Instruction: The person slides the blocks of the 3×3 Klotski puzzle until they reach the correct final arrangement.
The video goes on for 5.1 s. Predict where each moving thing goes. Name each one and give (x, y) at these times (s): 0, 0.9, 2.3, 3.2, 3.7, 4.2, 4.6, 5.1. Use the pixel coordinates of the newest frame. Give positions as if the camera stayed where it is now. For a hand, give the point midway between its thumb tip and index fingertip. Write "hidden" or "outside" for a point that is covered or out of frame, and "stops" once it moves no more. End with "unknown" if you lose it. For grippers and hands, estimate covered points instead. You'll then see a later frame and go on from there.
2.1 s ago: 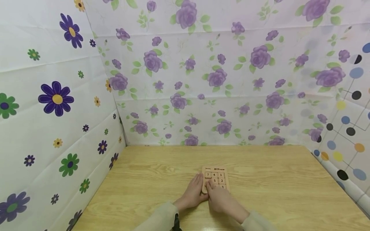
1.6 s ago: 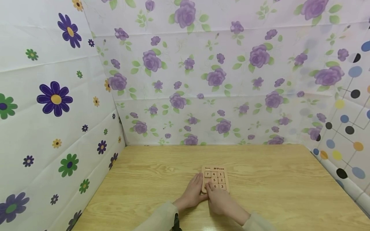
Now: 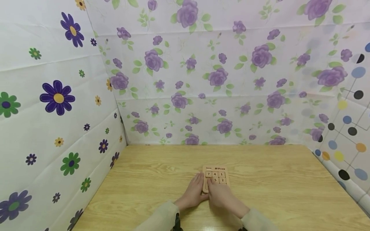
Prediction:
right hand: (205, 183) (205, 180) (204, 185) (207, 180) (210, 177) (208, 177) (206, 178) (205, 177)

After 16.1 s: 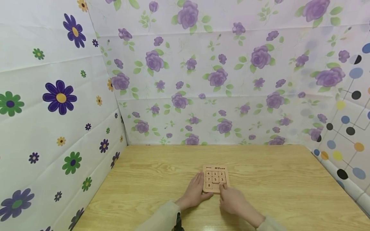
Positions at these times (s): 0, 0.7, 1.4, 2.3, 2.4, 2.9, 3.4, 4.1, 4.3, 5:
right hand: (218, 189) (212, 187) (206, 189) (212, 189) (213, 189) (212, 189) (208, 183) (205, 184) (205, 186) (205, 189)

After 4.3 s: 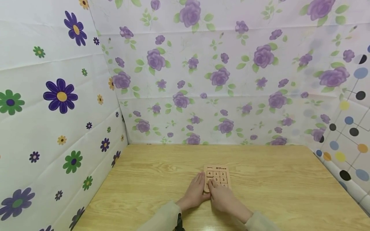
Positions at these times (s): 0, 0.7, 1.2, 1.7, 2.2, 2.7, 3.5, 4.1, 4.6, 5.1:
right hand: (207, 186) (206, 189) (207, 191) (206, 190) (207, 183) (207, 178) (207, 179) (208, 182) stops

